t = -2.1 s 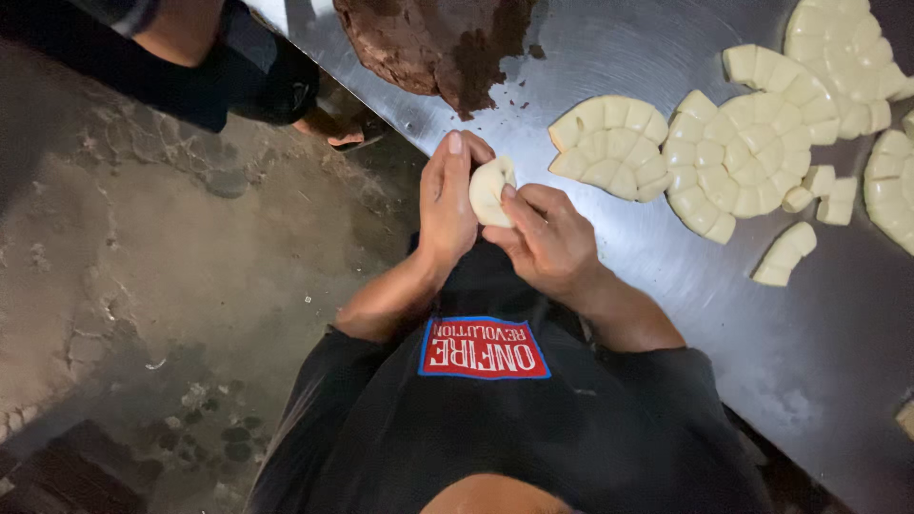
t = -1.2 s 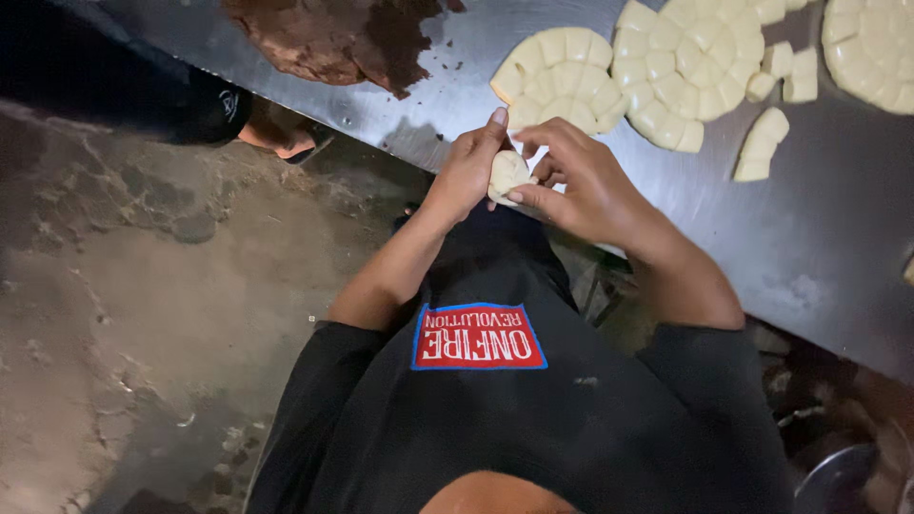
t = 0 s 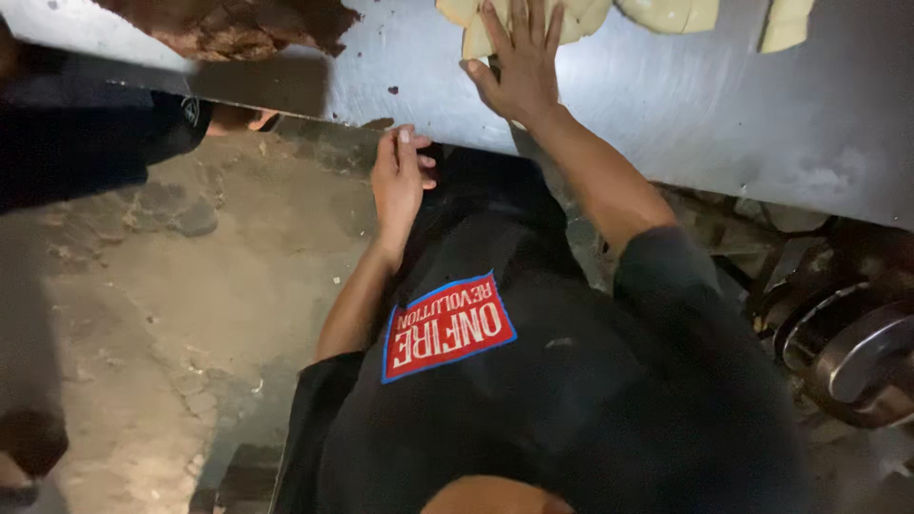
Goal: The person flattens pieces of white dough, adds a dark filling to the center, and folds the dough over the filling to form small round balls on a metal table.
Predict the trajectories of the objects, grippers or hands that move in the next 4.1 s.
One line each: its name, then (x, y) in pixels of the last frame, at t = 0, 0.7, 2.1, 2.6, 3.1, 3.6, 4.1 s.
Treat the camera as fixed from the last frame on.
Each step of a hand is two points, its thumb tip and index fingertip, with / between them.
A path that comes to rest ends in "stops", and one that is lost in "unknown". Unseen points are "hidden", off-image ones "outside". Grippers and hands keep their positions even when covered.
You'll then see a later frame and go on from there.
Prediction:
white dough piece: hidden hidden (307, 179) (337, 88) (331, 165) (321, 137) (349, 63)
dab of dark filling: hidden hidden hidden hidden hidden (351, 33) (354, 67)
left hand: (407, 134)/(413, 128) (426, 12)/(435, 21) (250, 173)/(281, 161) (305, 103)/(349, 74) (306, 165)/(321, 145) (279, 132)/(302, 99) (327, 57)/(331, 19)
right hand: (472, 64)/(491, 10) (531, 114)/(534, 76) (309, 190)/(306, 165) (345, 130)/(339, 112) outside (362, 30)/(348, 21) (368, 32)/(357, 2)

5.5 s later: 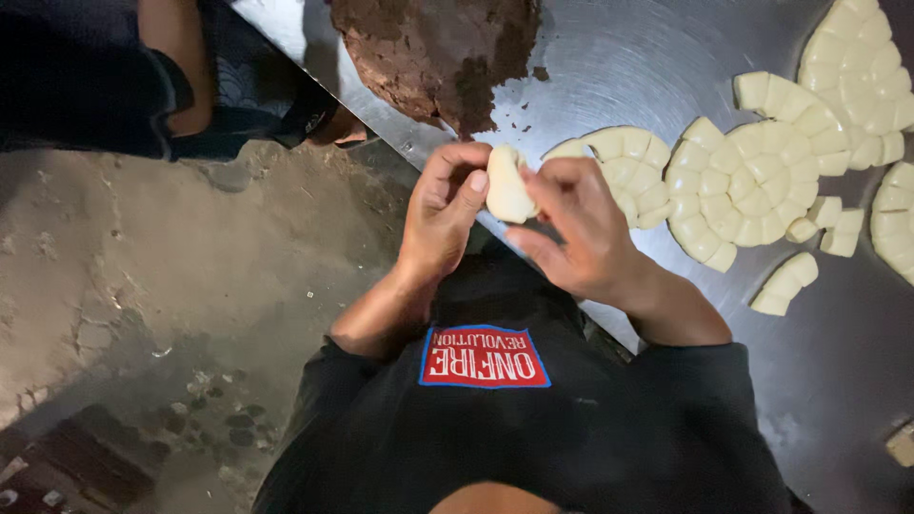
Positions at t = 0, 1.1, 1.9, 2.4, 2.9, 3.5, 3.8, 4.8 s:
white dough piece: (508, 186) (531, 233) (557, 253) (569, 262) (573, 271) hidden hidden hidden
white dough piece: hidden hidden hidden hidden (550, 176) (429, 234) (436, 231) (445, 318)
left hand: (487, 179)/(489, 157) (542, 197)/(564, 224) (460, 212)/(462, 202) (514, 160)/(511, 157) (548, 187)/(542, 165) (422, 242)/(424, 220) (431, 230)/(436, 222) (430, 303)/(442, 320)
right hand: (519, 221)/(525, 184) (538, 263)/(538, 247) (559, 193)/(595, 170) (579, 214)/(607, 189) (574, 270)/(568, 251) (436, 170)/(399, 113) (442, 233)/(441, 219) (388, 253)/(390, 250)

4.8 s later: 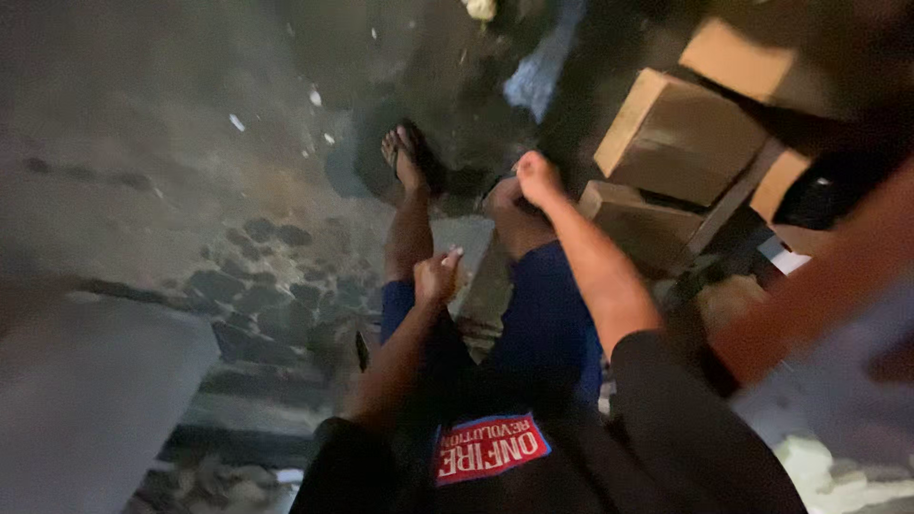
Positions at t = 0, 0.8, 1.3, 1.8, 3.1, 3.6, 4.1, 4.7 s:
white dough piece: (457, 276) (459, 257) (413, 323) (650, 413) (822, 303) outside outside outside
irregular white dough chunk: (480, 7) (447, 152) (547, 343) outside outside stops
dab of dark filling: hidden hidden hidden hidden (842, 314) outside outside hidden
left hand: (463, 245)/(448, 268) (464, 233)/(454, 245) (439, 288)/(423, 301) (708, 404)/(668, 380) (859, 311)/(836, 270) outside outside outside
right hand: (507, 151)/(509, 149) (447, 148)/(445, 132) (563, 366)/(562, 350) (674, 443)/(700, 416) (842, 325)/(872, 316) outside outside outside

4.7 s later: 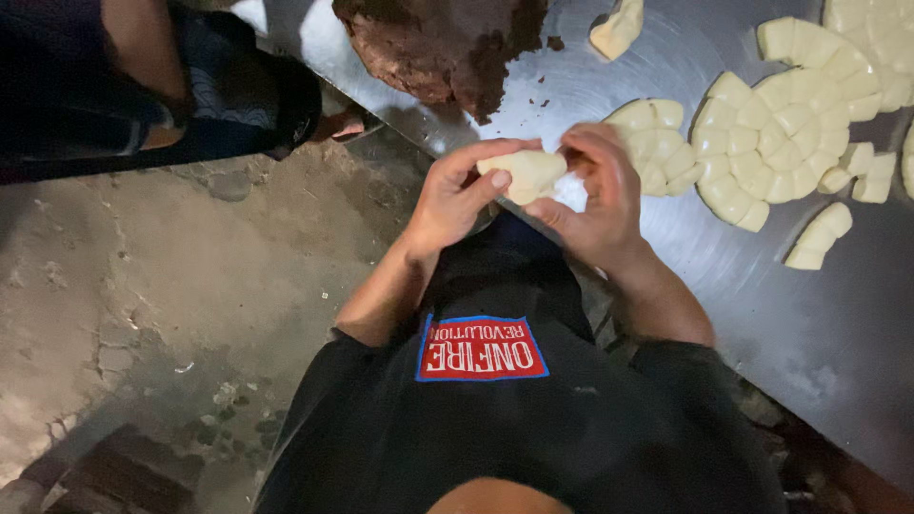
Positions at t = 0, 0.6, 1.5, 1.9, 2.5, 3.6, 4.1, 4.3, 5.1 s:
white dough piece: (523, 174) (555, 133) (518, 234) (545, 186) hidden (610, 197) hidden hidden hidden
irregular white dough chunk: (617, 29) (617, 29) (617, 29) (617, 29) hidden (581, 106) (524, 180) (548, 161) (586, 43)
white dough piece: hidden hidden hidden hidden hidden hidden hidden (612, 217) (482, 189)
left hand: (510, 175)/(522, 144) (533, 142)/(516, 101) (489, 163)/(515, 198) (544, 149)/(571, 172) (461, 197)/(460, 190) (592, 108)/(586, 80) (518, 183)/(556, 134) (537, 157)/(578, 112) (456, 129)/(476, 155)
right hand: (533, 202)/(564, 161) (586, 143)/(591, 107) (523, 257)/(540, 227) (556, 213)/(555, 193) (542, 133)/(551, 101) (596, 191)/(591, 177) (556, 143)/(513, 112) (618, 218)/(618, 208) (482, 175)/(496, 180)

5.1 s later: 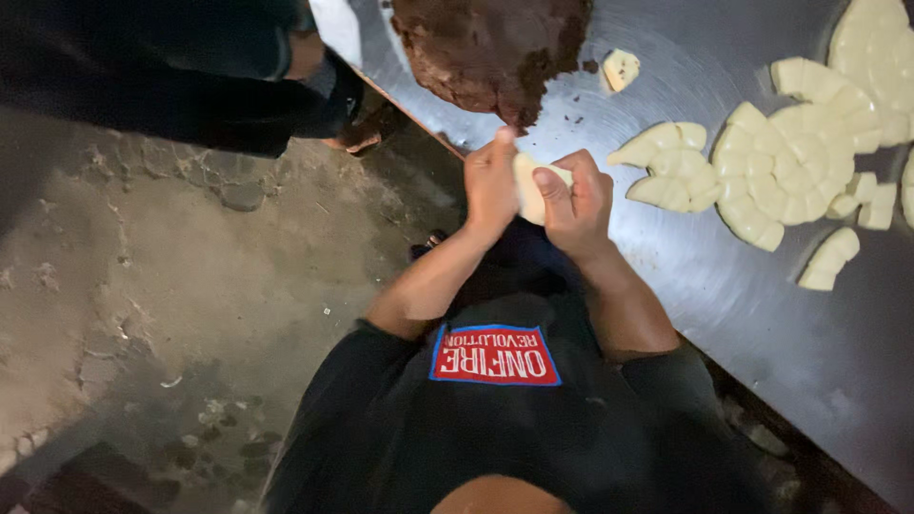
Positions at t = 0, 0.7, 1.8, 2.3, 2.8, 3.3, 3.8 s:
white dough piece: (537, 188) (475, 153) (519, 139) (539, 102) (549, 139) (555, 173) (541, 185)
left hand: (512, 134)/(526, 161) (468, 145)/(471, 136) (500, 135)/(512, 114) (515, 115)/(516, 107) (549, 166)/(518, 119) (529, 164)/(525, 147) (504, 133)/(534, 139)
right hand: (546, 171)/(556, 178) (576, 67)/(567, 44) (563, 139)/(562, 126) (530, 131)/(534, 115) (545, 156)/(567, 143) (568, 215)/(580, 165) (551, 202)/(569, 182)

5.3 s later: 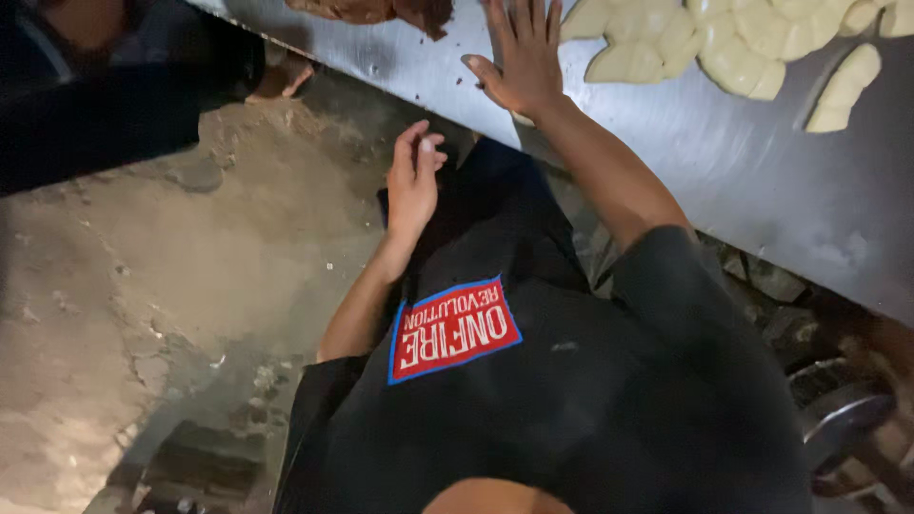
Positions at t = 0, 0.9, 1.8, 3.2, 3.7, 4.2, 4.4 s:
irregular white dough chunk: hidden outside (408, 189) (353, 131) (365, 107) outside (425, 13)
white dough piece: (523, 117) (570, 70) hidden hidden hidden hidden hidden
dab of dark filling: hidden hidden hidden hidden outside outside (434, 21)
left hand: (426, 148)/(423, 130) outside (356, 169)/(392, 157) (319, 133)/(346, 113) (322, 105)/(356, 76) outside (384, 18)/outside
right hand: (474, 60)/(493, 6) (585, 71)/(549, 66) (396, 188)/(410, 170) outside outside (472, 2)/outside (478, 38)/(467, 14)

